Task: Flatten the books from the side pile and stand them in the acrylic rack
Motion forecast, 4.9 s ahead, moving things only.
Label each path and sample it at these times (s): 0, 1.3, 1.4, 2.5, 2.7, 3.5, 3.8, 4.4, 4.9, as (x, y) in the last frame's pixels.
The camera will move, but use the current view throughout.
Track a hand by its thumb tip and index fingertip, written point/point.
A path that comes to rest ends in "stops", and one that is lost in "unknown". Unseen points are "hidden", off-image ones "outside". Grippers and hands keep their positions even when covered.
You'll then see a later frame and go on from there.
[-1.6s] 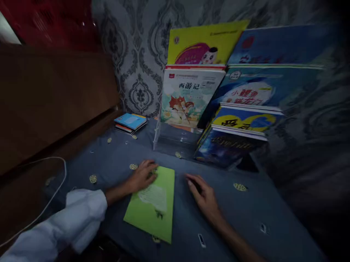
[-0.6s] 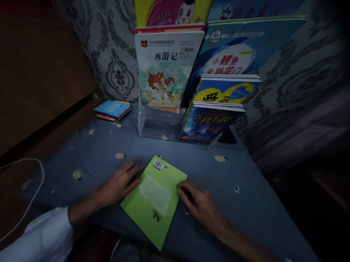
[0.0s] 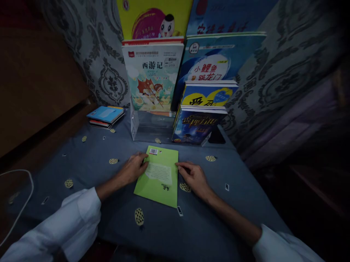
green illustrated paperback book: (159, 173) (161, 174) (160, 174) (161, 173) (161, 173) (161, 172) (162, 172) (161, 169) (162, 166)
left hand: (146, 163)/(149, 161) (150, 156)/(156, 151) (150, 156)/(157, 151) (168, 159)/(174, 153) (168, 159)/(174, 153) (169, 169)/(181, 168) (179, 207)/(187, 193) (178, 205)/(187, 193) (177, 200)/(186, 189)
right hand: (178, 167)/(172, 167) (156, 164)/(154, 152) (160, 165)/(157, 152) (181, 152)/(175, 144) (181, 152)/(175, 144) (181, 153)/(174, 145) (180, 154)/(173, 146) (177, 158)/(169, 153) (176, 160)/(169, 156)

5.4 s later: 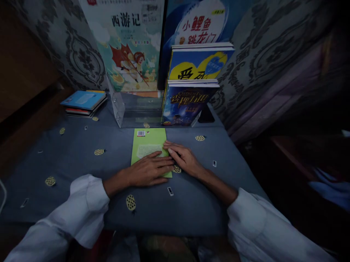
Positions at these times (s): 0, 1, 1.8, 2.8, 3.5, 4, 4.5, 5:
green illustrated paperback book: (150, 151) (150, 151) (149, 151) (150, 151) (150, 151) (151, 150) (150, 156) (153, 194)
left hand: (168, 181)/(175, 170) (154, 188)/(161, 178) (127, 192)/(138, 180) (139, 176)/(141, 164) (138, 139)/(140, 131) (138, 138)/(140, 131) (138, 143)/(141, 135) (139, 171)/(144, 160)
right hand: (168, 150)/(160, 149) (175, 186)/(164, 178) (140, 200)/(133, 182) (167, 198)/(159, 179) (167, 197)/(158, 181) (157, 148)/(154, 138) (160, 145)/(158, 135) (165, 186)/(159, 166)

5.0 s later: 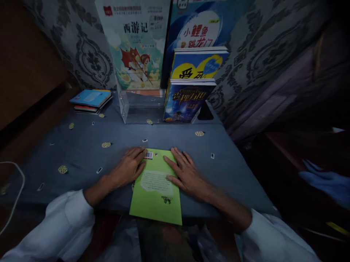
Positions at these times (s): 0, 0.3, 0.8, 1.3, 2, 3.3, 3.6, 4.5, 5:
green illustrated paperback book: (157, 181) (155, 202) (159, 204) (168, 149) (174, 154) (173, 153) (173, 155) (173, 154) (176, 152)
left hand: (144, 161)/(148, 152) (143, 176)/(150, 163) (145, 174)/(151, 167) (144, 145)/(146, 142) (160, 139)/(159, 134) (173, 139)/(177, 135) (179, 138)/(184, 134) (179, 139)/(185, 139) (194, 185)/(196, 166)
right hand: (168, 175)/(162, 157) (178, 227)/(166, 182) (175, 202)/(166, 183) (182, 153)/(175, 155) (185, 136)/(181, 136) (187, 131)/(181, 131) (192, 128)/(184, 125) (188, 130)/(181, 128) (185, 133)/(179, 131)

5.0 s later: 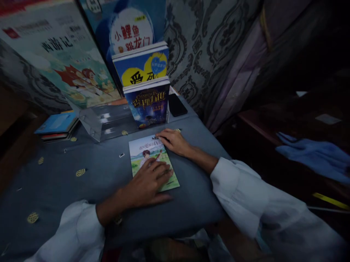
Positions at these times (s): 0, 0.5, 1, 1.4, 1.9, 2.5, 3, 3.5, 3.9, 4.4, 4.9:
green illustrated paperback book: (152, 162) (151, 152) (150, 151) (149, 150) (149, 149) (148, 150) (147, 151) (146, 151) (147, 151) (149, 150) (134, 162)
left hand: (174, 194)/(174, 171) (168, 176)/(173, 163) (168, 173)/(172, 160) (166, 171)/(169, 158) (166, 171)/(169, 159) (165, 172)/(169, 168) (143, 184)/(149, 177) (135, 185)/(142, 180) (133, 163)/(136, 155) (130, 142)/(132, 136) (129, 141)/(134, 136)
right hand: (159, 137)/(154, 136) (159, 137)/(151, 136) (159, 138)/(151, 136) (160, 140)/(151, 137) (166, 147)/(158, 147) (176, 167)/(167, 166) (176, 170)/(167, 167) (150, 187)/(139, 182) (164, 172)/(156, 169) (160, 147)/(153, 146) (148, 167)/(147, 169)

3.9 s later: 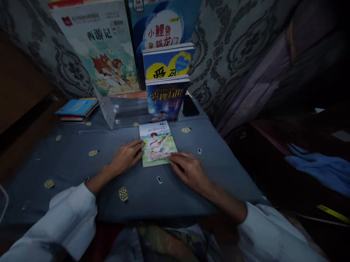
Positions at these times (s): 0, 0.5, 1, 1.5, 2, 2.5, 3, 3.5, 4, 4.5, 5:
green illustrated paperback book: (157, 142) (158, 143) (143, 152) (141, 151) (142, 150) (142, 151) (141, 151) (141, 150) stops
left hand: (143, 151)/(146, 145) (141, 133)/(143, 128) (140, 132)/(145, 128) (164, 151)/(159, 139) (161, 147)/(159, 145) (160, 146)/(159, 145) (161, 150)/(159, 145) (161, 153)/(158, 140) (155, 180)/(162, 156) (153, 172)/(158, 163) (153, 172)/(157, 164)
right hand: (172, 162)/(165, 159) (170, 141)/(163, 139) (157, 156)/(155, 158) (175, 129)/(171, 130) (174, 131)/(168, 130) (174, 131)/(167, 130) (170, 137)/(167, 141) (164, 140)/(160, 135) (159, 136)/(156, 129) (161, 159)/(154, 160) (160, 164)/(158, 169)

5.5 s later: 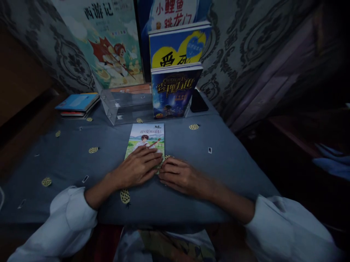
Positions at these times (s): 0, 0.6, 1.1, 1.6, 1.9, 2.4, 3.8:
left hand: (156, 169)/(163, 160) (157, 160)/(162, 147) (138, 132)/(139, 126) stops
right hand: (160, 180)/(158, 181) (165, 164)/(160, 167) (165, 165)/(161, 167) (138, 139)/(136, 129) (143, 134)/(143, 124) (152, 133)/(153, 121) (154, 159)/(153, 136)

